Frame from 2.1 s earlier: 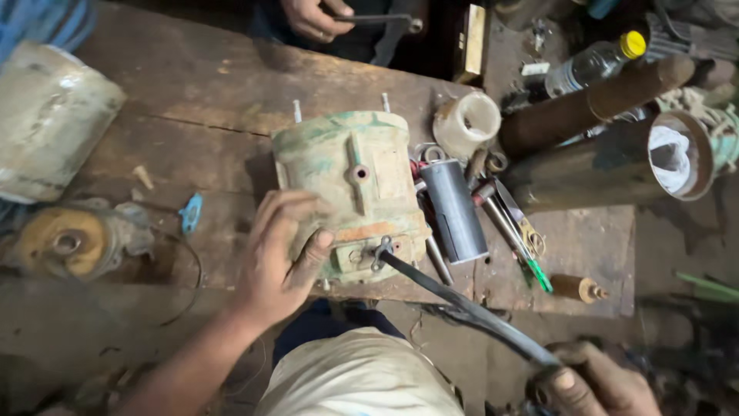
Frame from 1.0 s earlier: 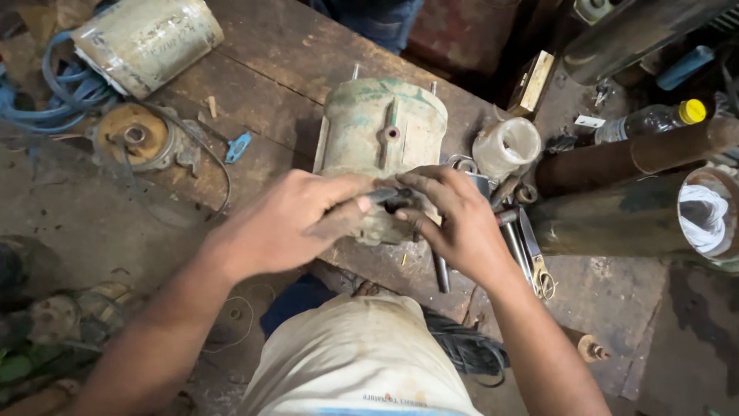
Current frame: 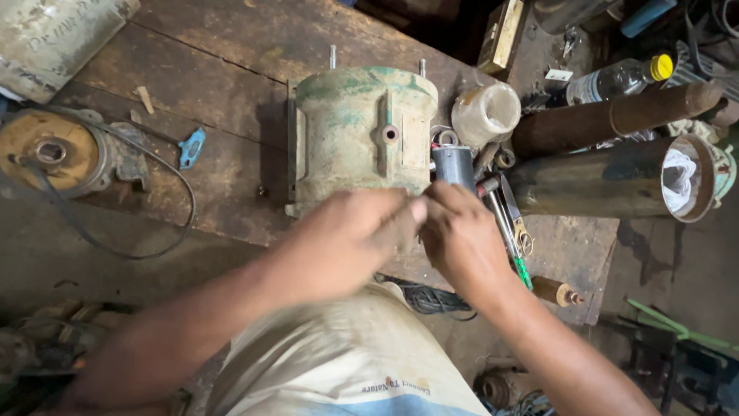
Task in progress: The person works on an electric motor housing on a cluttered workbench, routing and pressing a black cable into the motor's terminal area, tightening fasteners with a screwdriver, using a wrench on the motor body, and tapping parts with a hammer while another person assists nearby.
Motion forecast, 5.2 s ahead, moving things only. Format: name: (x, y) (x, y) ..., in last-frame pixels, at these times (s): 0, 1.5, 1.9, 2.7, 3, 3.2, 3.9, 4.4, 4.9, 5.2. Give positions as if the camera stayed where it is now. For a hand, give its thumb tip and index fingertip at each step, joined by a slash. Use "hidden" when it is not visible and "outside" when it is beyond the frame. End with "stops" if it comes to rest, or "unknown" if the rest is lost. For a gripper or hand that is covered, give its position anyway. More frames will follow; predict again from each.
black power cable: hidden (432, 246) (416, 295) (366, 218) (369, 210) (346, 212) (326, 194) (360, 247) (379, 272) (379, 272)
left hand: (424, 207)/(402, 233) (405, 227)/(412, 198) (407, 244)/(410, 221) (463, 179)/(433, 200) (492, 142)/(453, 179) (463, 117)/(448, 162) (476, 132)/(438, 172) (393, 197)/(398, 155) (387, 225)/(391, 198) (394, 230)/(392, 204)
right hand: (426, 226)/(416, 208) (495, 120)/(460, 145) (470, 188)/(442, 213) (409, 246)/(421, 227) (350, 241)/(385, 208) (337, 242)/(383, 208) (328, 243)/(373, 219) (361, 247)/(390, 211) (421, 245)/(431, 216) (429, 244)/(441, 209)

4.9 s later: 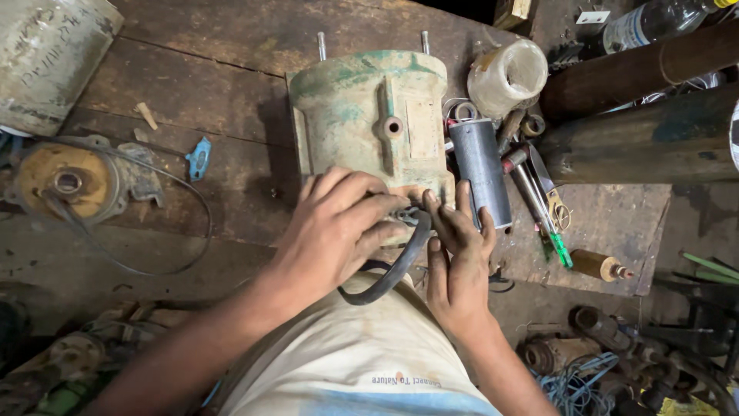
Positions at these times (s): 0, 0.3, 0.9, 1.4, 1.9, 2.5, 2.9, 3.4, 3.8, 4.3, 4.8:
black power cable: (395, 273) (396, 273) (397, 275) (390, 269) (359, 250) (407, 281) (413, 242) (421, 250) (402, 243) (389, 214) (405, 241)
red-headed hammer with steel handle: (528, 188) (528, 188) (528, 188) (528, 188) (534, 180) (537, 165) (604, 142) (614, 186) (556, 199) (654, 274) outside
left hand: (395, 230)/(397, 200) (405, 231)/(400, 204) (402, 228)/(395, 203) (393, 227)/(390, 199) (361, 224)/(370, 192) (401, 252)/(379, 224) (430, 270)/(407, 257) (425, 281)/(410, 266) (400, 259)/(388, 250) (380, 206)/(362, 203) (402, 257)/(388, 245)
right hand: (438, 241)/(445, 211) (445, 239)/(456, 201) (424, 207)/(413, 185) (416, 214)/(400, 184) (533, 183)/(553, 167) (534, 170)/(538, 157) (592, 185)/(591, 166) (556, 248)/(545, 220) (588, 271)/(594, 221) (602, 300)/(615, 263) (669, 324)/(729, 283)

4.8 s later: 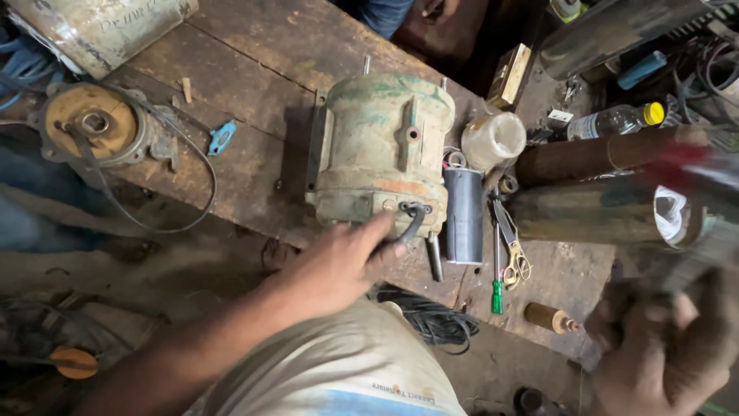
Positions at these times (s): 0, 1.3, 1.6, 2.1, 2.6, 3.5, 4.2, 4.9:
black power cable: (406, 235) (416, 250) (420, 257) (408, 251) stops
red-headed hammer with steel handle: (699, 248) (502, 257) (439, 243) (553, 278) (519, 274) (517, 264) stops
small metal screw: hidden hidden hidden hidden hidden (410, 307) (428, 211) (423, 203)
left hand: (402, 247)/(389, 239) (415, 280)/(398, 265) (421, 282)/(407, 270) (343, 254)/(331, 243) (277, 182)/(282, 165) (397, 309)/(399, 297) (354, 246)/(357, 255) (331, 209)/(325, 219)
right hand: (611, 323)/(653, 285) (518, 310)/(518, 279) (475, 301)/(465, 256) (542, 309)/(553, 290) (504, 295)/(522, 278) (433, 324)/(435, 300) (446, 229)/(449, 219) (434, 214)/(432, 199)

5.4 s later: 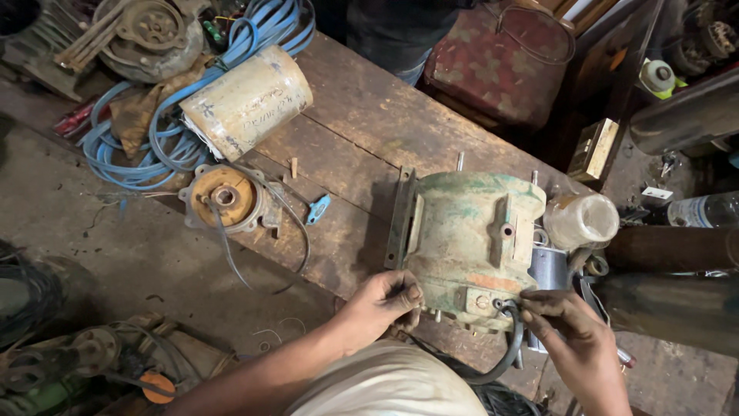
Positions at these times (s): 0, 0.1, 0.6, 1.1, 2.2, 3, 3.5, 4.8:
left hand: (421, 294)/(416, 304) (422, 293)/(418, 303) (424, 303)/(424, 315) (419, 310)/(422, 320) (448, 341)/(446, 333) (440, 328)/(439, 321) (453, 322)/(455, 319) (455, 326)/(455, 312)
right hand: (528, 319)/(527, 306) (532, 320)/(529, 308) (527, 317)/(527, 302) (528, 315)/(524, 304) (523, 312)/(525, 300) (526, 309)/(522, 297) (522, 301)/(524, 298) (526, 323)/(528, 304)

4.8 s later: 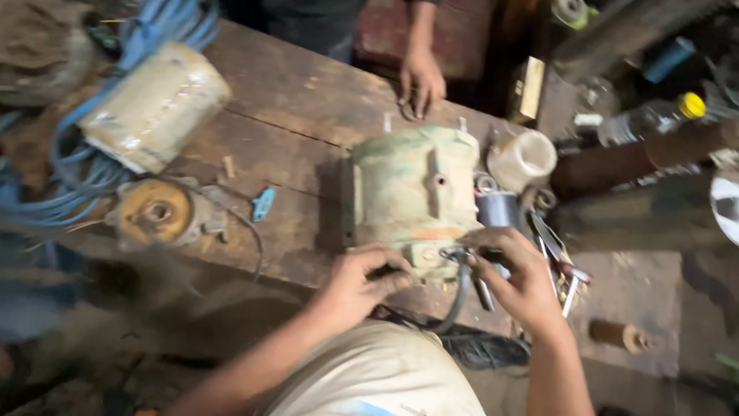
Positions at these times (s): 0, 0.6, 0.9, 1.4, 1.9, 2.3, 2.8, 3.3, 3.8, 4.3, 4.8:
green-handled screwdriver: (555, 286) (555, 286) (555, 286) (555, 286) (549, 290) (578, 288) (706, 321) (635, 330) (610, 311) (598, 310) (622, 269)
left hand: (408, 281)/(406, 268) (441, 266)/(448, 251) (436, 270)/(450, 256) (431, 273)/(449, 255) (429, 259)/(445, 245) (437, 262)/(447, 246) (440, 262)/(443, 246) (444, 258)/(443, 240) stops
right hand: (476, 262)/(475, 244) (499, 296)/(507, 274) (509, 336)/(513, 322) (549, 333)/(568, 312) (549, 316)/(565, 305) (582, 311)/(610, 308) outside outside outside outside outside

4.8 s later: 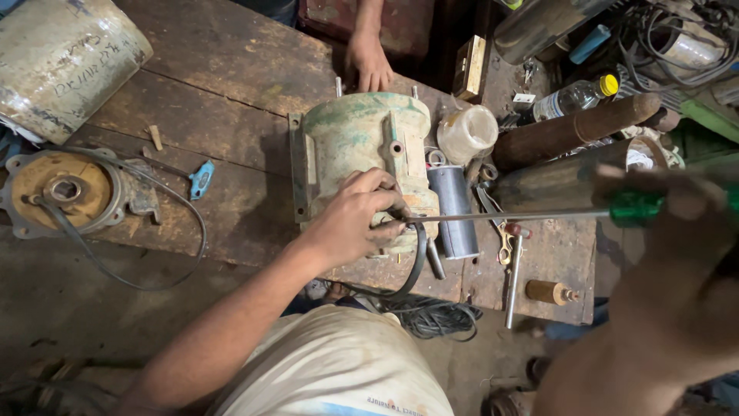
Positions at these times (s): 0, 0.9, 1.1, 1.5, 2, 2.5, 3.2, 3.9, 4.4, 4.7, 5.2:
green-handled screwdriver: (572, 214) (574, 193) (574, 192) (575, 183) (585, 189) (668, 201) (711, 186) (734, 168) outside outside (699, 183)
left hand: (399, 230)/(402, 208) (398, 228)/(405, 211) (401, 227)/(400, 211) (399, 226)/(401, 212) (414, 189)/(422, 178) outside outside (628, 100)/(611, 127) outside outside outside
right hand: (716, 271)/(677, 256) (665, 182)/(651, 165) (663, 177)/(652, 155) (669, 179)/(661, 150) (709, 156)/(709, 100) outside outside (732, 49)/(694, 33) outside outside outside

